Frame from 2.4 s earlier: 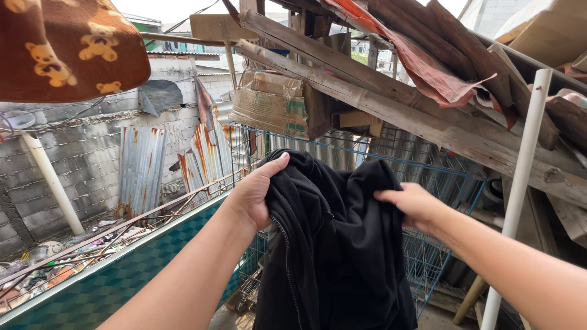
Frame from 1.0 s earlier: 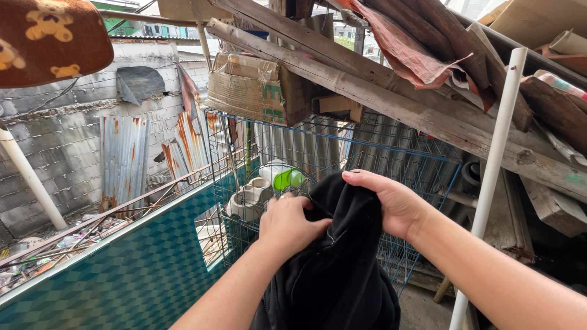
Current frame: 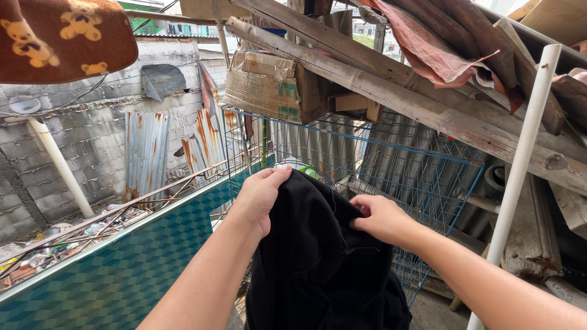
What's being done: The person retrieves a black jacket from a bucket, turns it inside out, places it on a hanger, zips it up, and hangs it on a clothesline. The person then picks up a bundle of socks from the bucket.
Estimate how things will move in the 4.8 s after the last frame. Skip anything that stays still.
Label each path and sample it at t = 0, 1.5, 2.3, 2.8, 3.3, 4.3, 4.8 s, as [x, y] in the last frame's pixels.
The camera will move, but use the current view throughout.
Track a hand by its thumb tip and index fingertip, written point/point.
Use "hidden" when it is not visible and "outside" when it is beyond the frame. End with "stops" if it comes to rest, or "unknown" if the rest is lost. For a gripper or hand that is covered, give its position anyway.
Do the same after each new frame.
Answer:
black zip jacket: [321, 257] [325, 244] [332, 241] [349, 269] [340, 265] [329, 272] [326, 252]
left hand: [287, 164]/[293, 172] [286, 179]/[293, 182] [304, 179]/[292, 186] [355, 195]/[326, 194] [311, 216]/[316, 206] [293, 196]/[298, 200] [279, 213]/[276, 211]
right hand: [353, 225]/[348, 214] [360, 164]/[365, 161] [402, 143]/[394, 149] [377, 184]/[382, 192] [368, 191]/[374, 190] [345, 263]/[347, 255] [366, 154]/[364, 151]

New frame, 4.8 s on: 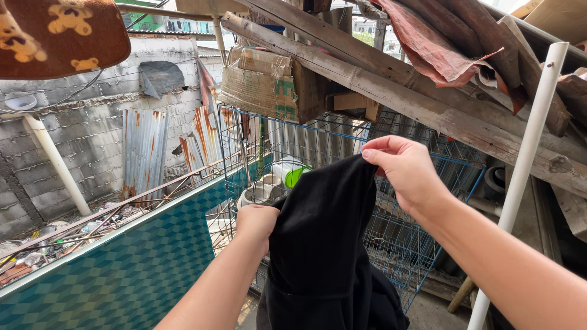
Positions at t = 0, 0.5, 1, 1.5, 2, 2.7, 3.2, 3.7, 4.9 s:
black zip jacket: [326, 252] [334, 281] [329, 272] [330, 278] [336, 282] [348, 246] [328, 261] [324, 260] [321, 256]
left hand: [278, 212]/[275, 210] [313, 201]/[318, 210] [291, 199]/[303, 202] [308, 202]/[313, 206] [314, 203]/[322, 211] [323, 164]/[310, 183] [282, 205]/[281, 196] [278, 202]/[284, 201] [274, 179]/[276, 182]
right hand: [366, 152]/[364, 149] [321, 209]/[317, 203] [336, 219]/[335, 214] [342, 253]/[341, 241] [342, 252]/[333, 255] [348, 147]/[344, 150] [332, 229]/[322, 197] [337, 197]/[332, 190] [345, 199]/[343, 199]

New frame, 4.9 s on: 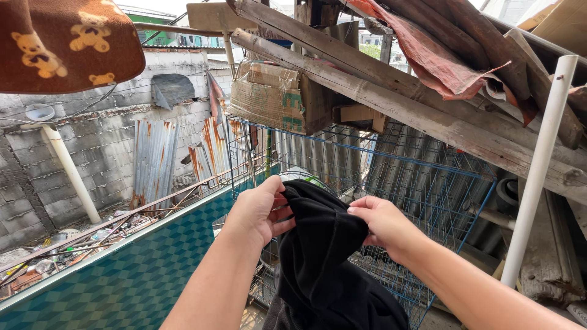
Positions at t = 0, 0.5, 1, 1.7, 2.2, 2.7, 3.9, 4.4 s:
black zip jacket: [326, 266] [324, 276] [327, 275] [340, 277] [324, 270] [328, 277] [322, 275] [336, 275]
left hand: [281, 188]/[282, 191] [297, 195]/[296, 200] [297, 190]/[302, 196] [341, 221]/[312, 203] [282, 225]/[286, 215] [307, 229]/[303, 214] [314, 218]/[298, 204] [325, 220]/[310, 197]
right hand: [350, 209]/[348, 210] [325, 233]/[320, 212] [333, 210]/[331, 202] [352, 191]/[361, 193] [348, 184]/[348, 193] [342, 197]/[338, 201] [345, 194]/[338, 202] [346, 179]/[343, 180]

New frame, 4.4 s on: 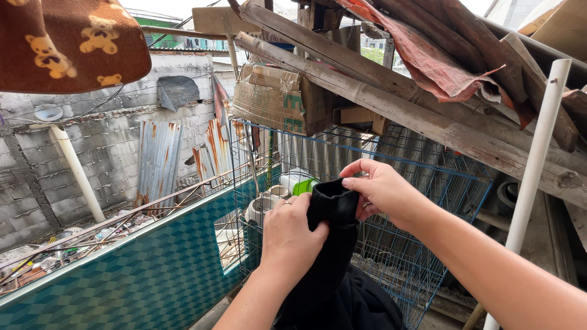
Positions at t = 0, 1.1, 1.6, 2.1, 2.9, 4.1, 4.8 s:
black zip jacket: [335, 275] [336, 284] [338, 281] [343, 294] [347, 311] [272, 194] outside
left hand: [324, 221]/[310, 197] [291, 234]/[292, 239] [305, 227]/[305, 223] [290, 295]/[278, 252] [362, 241]/[357, 235] [103, 77]/[120, 86] outside
right hand: [345, 180]/[343, 181] [377, 231]/[383, 205] [348, 236]/[344, 238] [412, 260]/[409, 233] [358, 274]/[361, 267] [321, 99]/[313, 102] [84, 152]/[91, 161]

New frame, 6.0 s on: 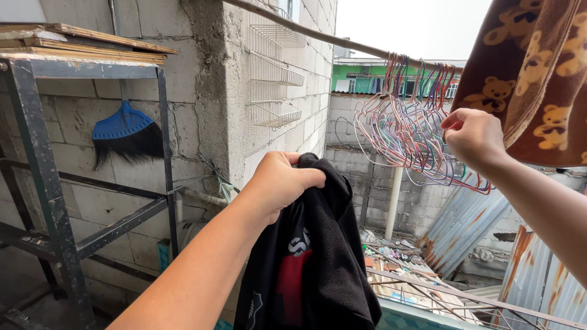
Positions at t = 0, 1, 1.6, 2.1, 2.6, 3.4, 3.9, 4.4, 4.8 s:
black zip jacket: [307, 257] [332, 254] [326, 256] [336, 264] outside outside hidden hidden outside
green wire hanger: [445, 142] [472, 125] [480, 134] [468, 211] [454, 251] outside hidden hidden hidden
left hand: [322, 180]/[325, 175] [333, 186]/[335, 182] [338, 191]/[338, 187] [352, 189]/[350, 185] [416, 267]/[417, 228] outside unknown
right hand: [450, 132]/[444, 128] [489, 100]/[494, 110] [505, 113]/[513, 124] [531, 188]/[539, 198] outside outside unknown

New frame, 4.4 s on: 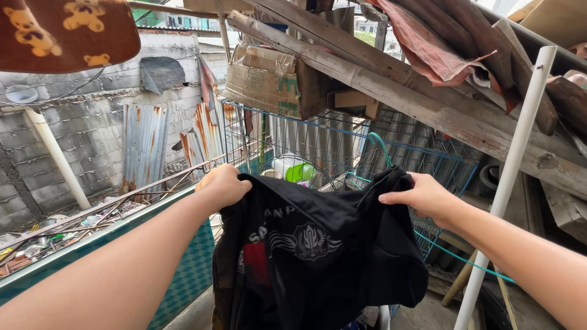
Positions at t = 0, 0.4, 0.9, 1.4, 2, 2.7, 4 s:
black zip jacket: [316, 248] [295, 275] [295, 275] [299, 277] [297, 275] [288, 278] [288, 249]
green wire hanger: [404, 206] [398, 173] [353, 222] [332, 227] [319, 226] [317, 199] [288, 194]
left hand: [246, 185]/[237, 185] [266, 185]/[261, 197] [276, 185]/[275, 179] [277, 187]/[273, 183] [290, 205]/[293, 199] [276, 187]/[274, 187] [238, 169]/[228, 163]
right hand: [386, 198]/[387, 191] [416, 132]/[401, 134] [363, 182]/[353, 192] [339, 187]/[330, 196] [325, 191]/[316, 201] [367, 168]/[363, 178] [385, 223]/[385, 207]

